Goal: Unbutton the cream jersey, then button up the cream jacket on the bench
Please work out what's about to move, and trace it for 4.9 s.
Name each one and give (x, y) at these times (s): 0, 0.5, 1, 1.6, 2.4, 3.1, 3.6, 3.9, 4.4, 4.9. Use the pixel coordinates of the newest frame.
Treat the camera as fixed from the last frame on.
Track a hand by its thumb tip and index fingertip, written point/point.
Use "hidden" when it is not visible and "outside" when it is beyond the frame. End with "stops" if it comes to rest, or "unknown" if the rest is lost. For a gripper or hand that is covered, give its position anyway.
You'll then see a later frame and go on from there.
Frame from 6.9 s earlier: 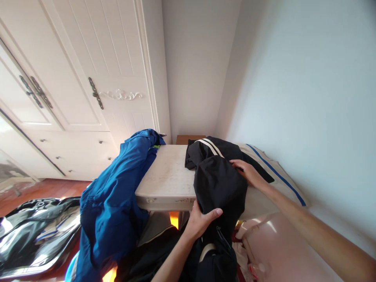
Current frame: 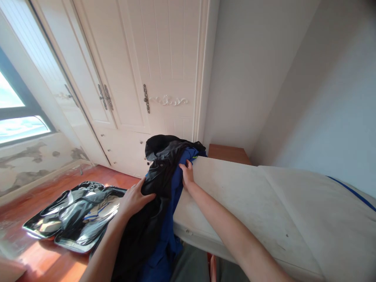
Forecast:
black hooded jacket: (152, 196) (208, 214) stops
blue jacket: (173, 200) (200, 196) stops
cream jacket with blue stripes: (323, 223) (323, 223) (363, 252) (351, 233) (319, 246) (347, 259) (340, 243) (331, 245) (327, 245) (332, 246)
right hand: (181, 164)/(186, 159) (254, 183)/(250, 172) outside (254, 227)/(250, 220) (321, 213)/(312, 209) (323, 205)/(304, 197) (280, 230)/(281, 216) (261, 215)/(272, 214) (277, 218)/(269, 222) (279, 222)/(272, 228)

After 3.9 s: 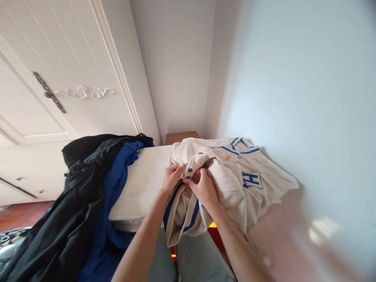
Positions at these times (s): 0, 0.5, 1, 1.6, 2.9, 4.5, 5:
left hand: (185, 164)/(187, 173) (187, 167)/(186, 174) (186, 167)/(185, 174) (198, 185)/(187, 176) (188, 174)/(187, 166) (169, 164)/(171, 172) (178, 175)/(179, 167)
right hand: (184, 180)/(193, 175) (195, 177)/(193, 182) (192, 180)/(190, 186) (195, 175)/(193, 181) (199, 177)/(196, 185) (206, 177)/(199, 176) (205, 178)/(199, 176)

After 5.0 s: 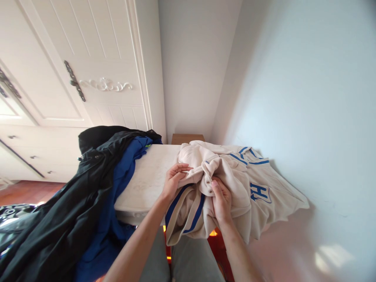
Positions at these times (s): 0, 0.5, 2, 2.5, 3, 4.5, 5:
cream jacket with blue stripes: (226, 186) (226, 185) (228, 186) (227, 188) (224, 190) (219, 182) (221, 181)
left hand: (186, 174)/(188, 167) (195, 173)/(201, 180) (212, 171)/(211, 170) (202, 164)/(198, 163) (184, 164)/(182, 166) (208, 161)/(208, 160) (198, 152)/(196, 151)
right hand: (213, 182)/(207, 179) (210, 186)/(215, 177) (221, 175)/(219, 173) (227, 179)/(221, 174) (237, 189)/(233, 188) (215, 160)/(215, 167) (227, 157)/(228, 161)

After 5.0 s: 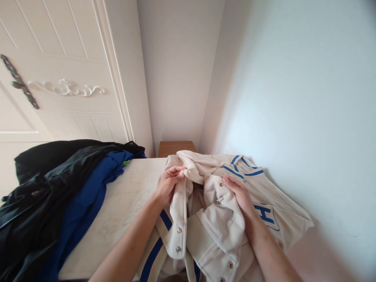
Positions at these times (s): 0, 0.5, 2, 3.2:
left hand: (187, 174)/(185, 170) (186, 166)/(186, 173) (207, 183)/(211, 181) (201, 187)/(196, 180)
right hand: (224, 178)/(224, 181) (232, 203)/(233, 212) (214, 179)/(218, 186) (244, 182)/(244, 188)

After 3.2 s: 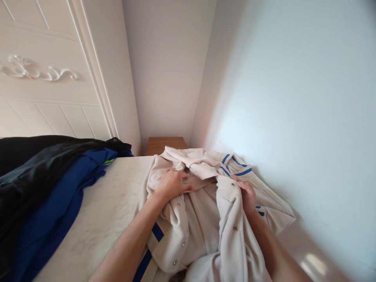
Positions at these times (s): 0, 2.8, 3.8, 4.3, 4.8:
cream jacket with blue stripes: (214, 211) hidden (188, 257) (184, 218) (197, 246)
left hand: (194, 187)/(188, 180) outside unknown

